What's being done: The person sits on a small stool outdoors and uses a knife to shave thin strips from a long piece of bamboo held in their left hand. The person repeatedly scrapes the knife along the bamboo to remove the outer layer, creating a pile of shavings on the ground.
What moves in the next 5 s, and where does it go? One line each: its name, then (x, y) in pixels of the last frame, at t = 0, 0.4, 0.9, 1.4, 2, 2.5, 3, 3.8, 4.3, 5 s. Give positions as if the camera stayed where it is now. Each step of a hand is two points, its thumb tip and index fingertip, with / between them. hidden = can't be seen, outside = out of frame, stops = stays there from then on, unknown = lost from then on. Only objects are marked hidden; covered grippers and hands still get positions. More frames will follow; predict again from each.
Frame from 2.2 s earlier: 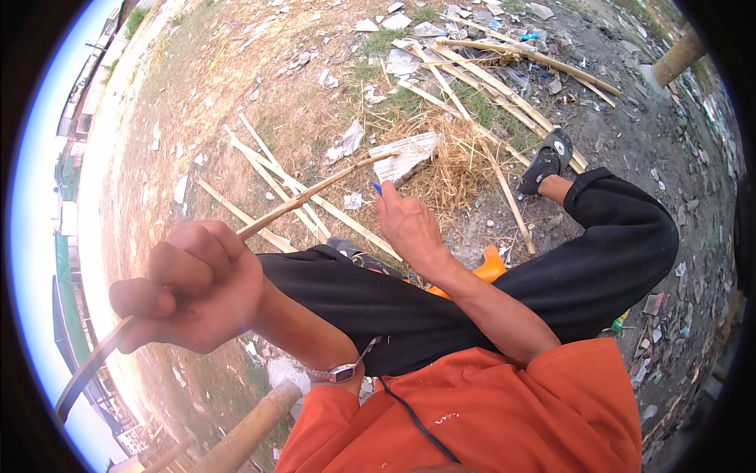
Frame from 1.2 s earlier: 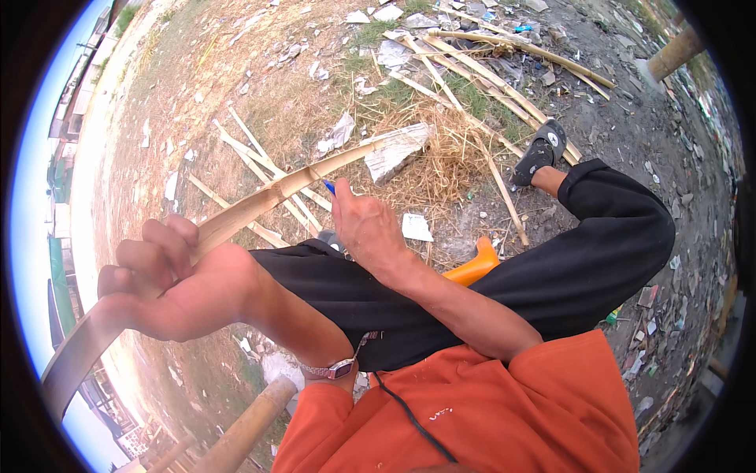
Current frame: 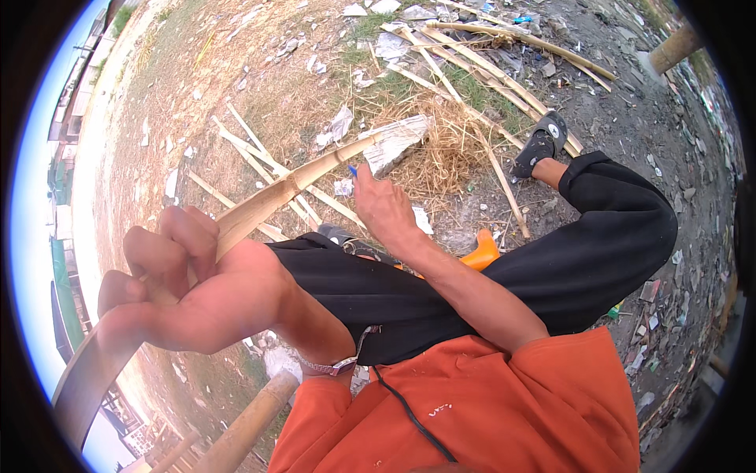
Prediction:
long split bamboo strip: (292, 184) (294, 198) (279, 190) (284, 180) (262, 184) (258, 186) (268, 188) (270, 201) (281, 193) (269, 185)
blue-handled utility knife: (353, 171) (368, 162) (406, 159) (378, 147) (399, 126) (405, 149) (396, 156) (371, 177) (359, 176) (347, 162)
left hand: (96, 337)/(141, 281) (100, 347)/(148, 285) (82, 301)/(129, 267) (88, 326)/(132, 276) (84, 293)/(125, 265) (81, 295)/(124, 262) (86, 293)/(130, 256) (118, 369)/(161, 308) (120, 374)/(166, 306) (100, 340)/(148, 277)
right hand: (358, 190)/(364, 189) (386, 173)/(385, 170) (403, 167)/(411, 168) (388, 155)/(392, 154) (396, 130)/(402, 133) (400, 142)/(399, 151) (414, 183)/(420, 179) (370, 191)/(379, 187) (362, 188)/(369, 186) (347, 174)/(357, 173)

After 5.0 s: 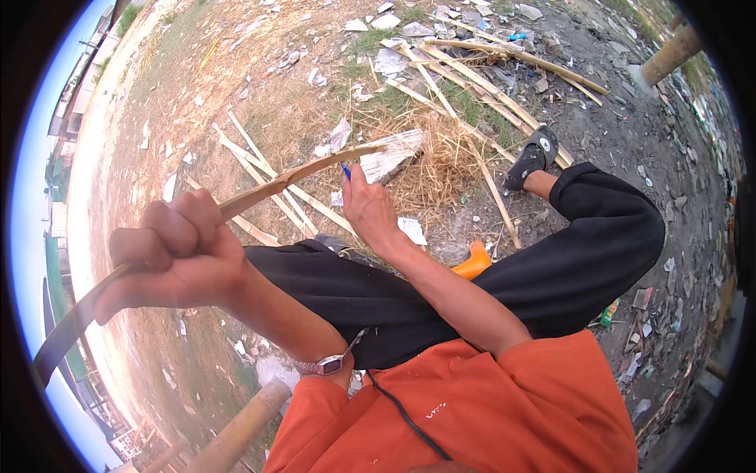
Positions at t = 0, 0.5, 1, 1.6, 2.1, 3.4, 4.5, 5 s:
long split bamboo strip: (281, 183) (276, 198) (280, 191) (285, 198) (296, 199) (294, 179) (280, 178) (265, 190)
blue-handled utility knife: (347, 173) (348, 179) (357, 169) (376, 178) (400, 176) (387, 171) (385, 160) (390, 160)
left hand: (103, 318)/(159, 262) (107, 327)/(161, 269) (96, 322)/(161, 270) (99, 323)/(161, 266) (108, 336)/(171, 272) (97, 317)/(163, 265) (87, 306)/(152, 261) (100, 319)/(148, 276)
right hand: (347, 184)/(357, 184) (352, 191)/(360, 189) (358, 180)/(365, 179) (378, 185)/(385, 186) (398, 184)/(403, 184) (387, 165)/(384, 175) (389, 174)/(395, 169) (390, 169)/(393, 161)

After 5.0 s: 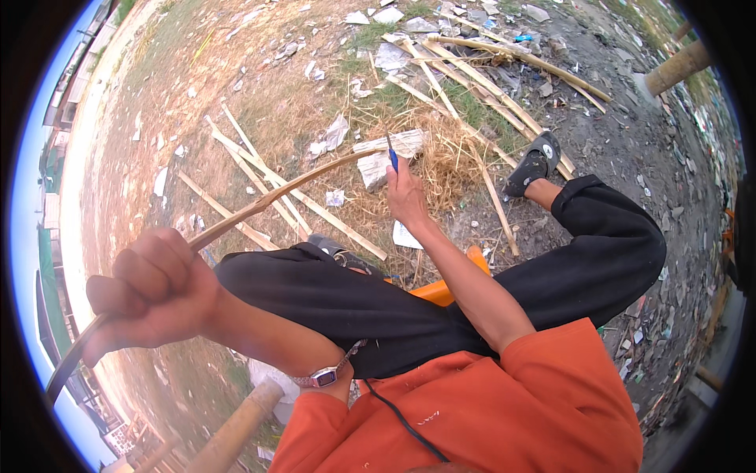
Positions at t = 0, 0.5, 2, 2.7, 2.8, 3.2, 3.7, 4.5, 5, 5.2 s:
long split bamboo strip: (262, 203) (266, 205) (270, 208) (279, 217) (282, 208) (281, 211) (286, 211) (286, 212) (270, 212) (269, 209)
blue-handled utility knife: (393, 160) (333, 194) (340, 188) (365, 196) (346, 200) (378, 189) (378, 187) (368, 172) (350, 190) (352, 193)
left hand: (94, 355)/(139, 304) (96, 355)/(141, 302) (105, 373)/(151, 316) (118, 387)/(160, 326) (117, 388)/(160, 326) (117, 387)/(162, 324) (119, 387)/(163, 327) (118, 385)/(162, 325) (106, 369)/(151, 315) (103, 363)/(148, 305)
right hand: (392, 169)/(396, 160) (353, 227)/(333, 150) (353, 200)/(348, 182) (373, 209)/(379, 213) (367, 213)/(372, 216) (381, 205)/(385, 209) (381, 200)/(386, 203) (380, 181)/(385, 187) (366, 201)/(365, 210) (356, 212)/(358, 211)

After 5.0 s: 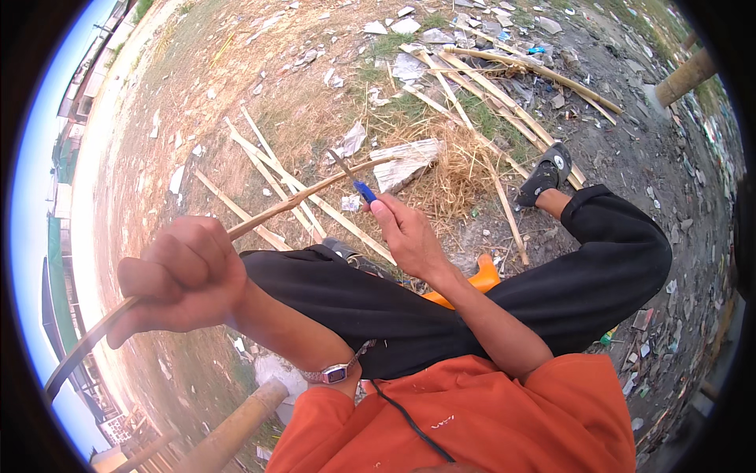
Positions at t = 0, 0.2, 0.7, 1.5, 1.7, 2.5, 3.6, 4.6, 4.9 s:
long split bamboo strip: (292, 202) (291, 199) (285, 207) (287, 217) (287, 212) (296, 204) (296, 184) (309, 193) (302, 194)
blue-handled utility knife: (365, 192) (367, 194) (352, 202) (371, 192) (418, 195) (450, 218) (397, 186) (410, 173) (406, 166)
left hand: (114, 341)/(168, 292) (111, 335)/(165, 283) (109, 330)/(164, 276) (112, 332)/(167, 272) (111, 333)/(165, 273) (112, 330)/(169, 275) (92, 320)/(156, 266) (97, 332)/(165, 278) (95, 320)/(163, 274)
right hand: (381, 202)/(379, 212) (370, 212)/(372, 212) (356, 218)/(364, 214) (384, 209)/(392, 212) (416, 201)/(421, 207) (450, 226)/(456, 229) (404, 194)/(409, 203) (402, 182)/(412, 186) (408, 174)/(419, 176)

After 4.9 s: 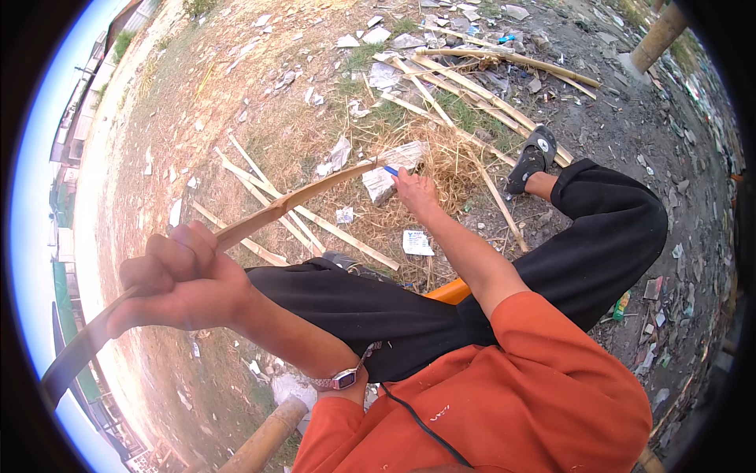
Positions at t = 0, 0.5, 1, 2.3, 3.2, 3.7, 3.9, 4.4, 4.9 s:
long split bamboo strip: (281, 206) (281, 201) (286, 220) (285, 217) (265, 224) (261, 229) (270, 223) (273, 224) (276, 217)
blue-handled utility knife: (392, 171) (422, 93) (347, 211) (362, 212) (353, 203) (363, 187) (378, 192) (363, 180) (409, 153)
left hand: (107, 330)/(166, 289) (101, 318)/(166, 283) (135, 369)/(186, 323) (131, 355)/(179, 305) (119, 335)/(158, 280) (116, 333)/(161, 291) (119, 332)/(165, 288) (124, 337)/(170, 291) (117, 325)/(168, 281)
right hand: (395, 179)/(406, 179) (424, 101)/(432, 100) (363, 219)/(364, 214) (373, 222)/(371, 213) (359, 212)/(359, 206) (370, 200)/(373, 196) (378, 196)/(382, 196) (379, 190)/(384, 190) (419, 164)/(419, 153)

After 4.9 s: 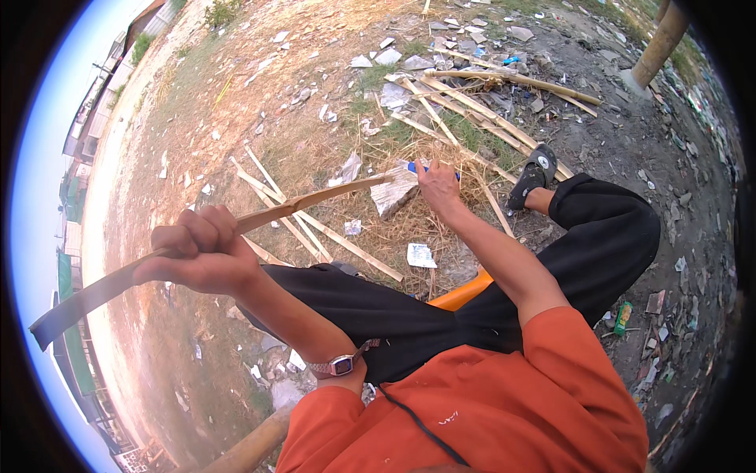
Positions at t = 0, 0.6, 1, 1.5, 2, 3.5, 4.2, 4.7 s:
blue-handled utility knife: (415, 168) (365, 208) (363, 205) (375, 208) (362, 205) (379, 193) (441, 223) (373, 192)
left hand: (136, 283)/(189, 254) (139, 299)/(189, 264) (140, 302)/(192, 264) (139, 297)/(190, 259) (135, 296)/(185, 256) (136, 296)/(188, 252) (139, 300)/(191, 256) (134, 295)/(187, 253)
right hand: (424, 179)/(423, 168) (368, 220)/(374, 221) (371, 219)/(373, 215) (375, 219)/(380, 220) (372, 215)/(375, 214) (378, 206)/(384, 207) (436, 221)/(444, 223) (383, 203)/(390, 212)

